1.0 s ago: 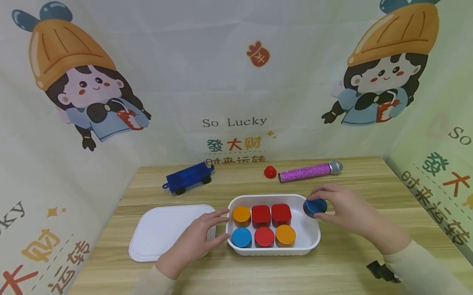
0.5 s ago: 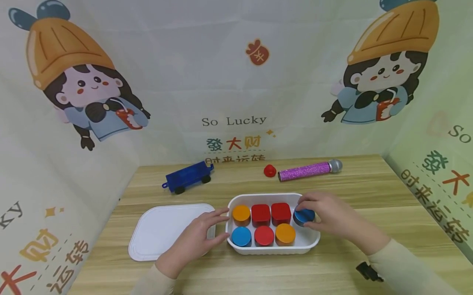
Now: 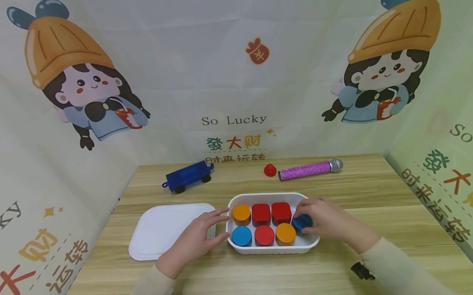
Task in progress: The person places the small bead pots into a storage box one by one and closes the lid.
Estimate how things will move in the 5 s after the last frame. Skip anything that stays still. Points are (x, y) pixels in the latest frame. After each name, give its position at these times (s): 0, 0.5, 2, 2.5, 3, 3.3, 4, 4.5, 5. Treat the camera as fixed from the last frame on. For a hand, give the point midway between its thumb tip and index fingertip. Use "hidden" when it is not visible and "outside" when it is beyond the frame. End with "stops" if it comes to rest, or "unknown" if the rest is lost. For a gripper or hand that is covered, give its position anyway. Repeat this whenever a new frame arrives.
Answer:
white storage box lid: (170, 231) (170, 231) (170, 231) (173, 232) (175, 231) (171, 226) (183, 201) (224, 203) (244, 214)
left hand: (225, 220) (226, 220) (143, 216) (139, 218) (142, 219) (137, 214) (146, 197) (181, 194) (200, 200)
right hand: (289, 220) (291, 218) (301, 216) stops

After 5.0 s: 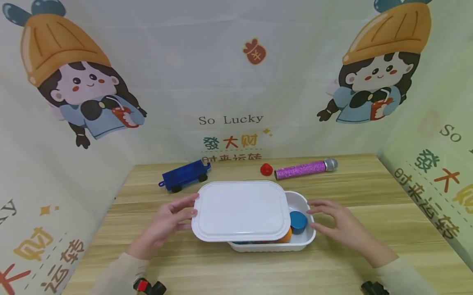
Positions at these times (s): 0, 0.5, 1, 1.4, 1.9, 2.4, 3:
white storage box lid: (241, 211) (256, 217) (260, 216) (260, 213) (264, 197) (268, 212) hidden
left hand: (196, 199) (207, 202) (206, 202) (205, 202) (208, 199) (220, 204) unknown
right hand: (297, 214) (295, 210) (299, 207) (301, 204) (306, 198) (300, 200) unknown

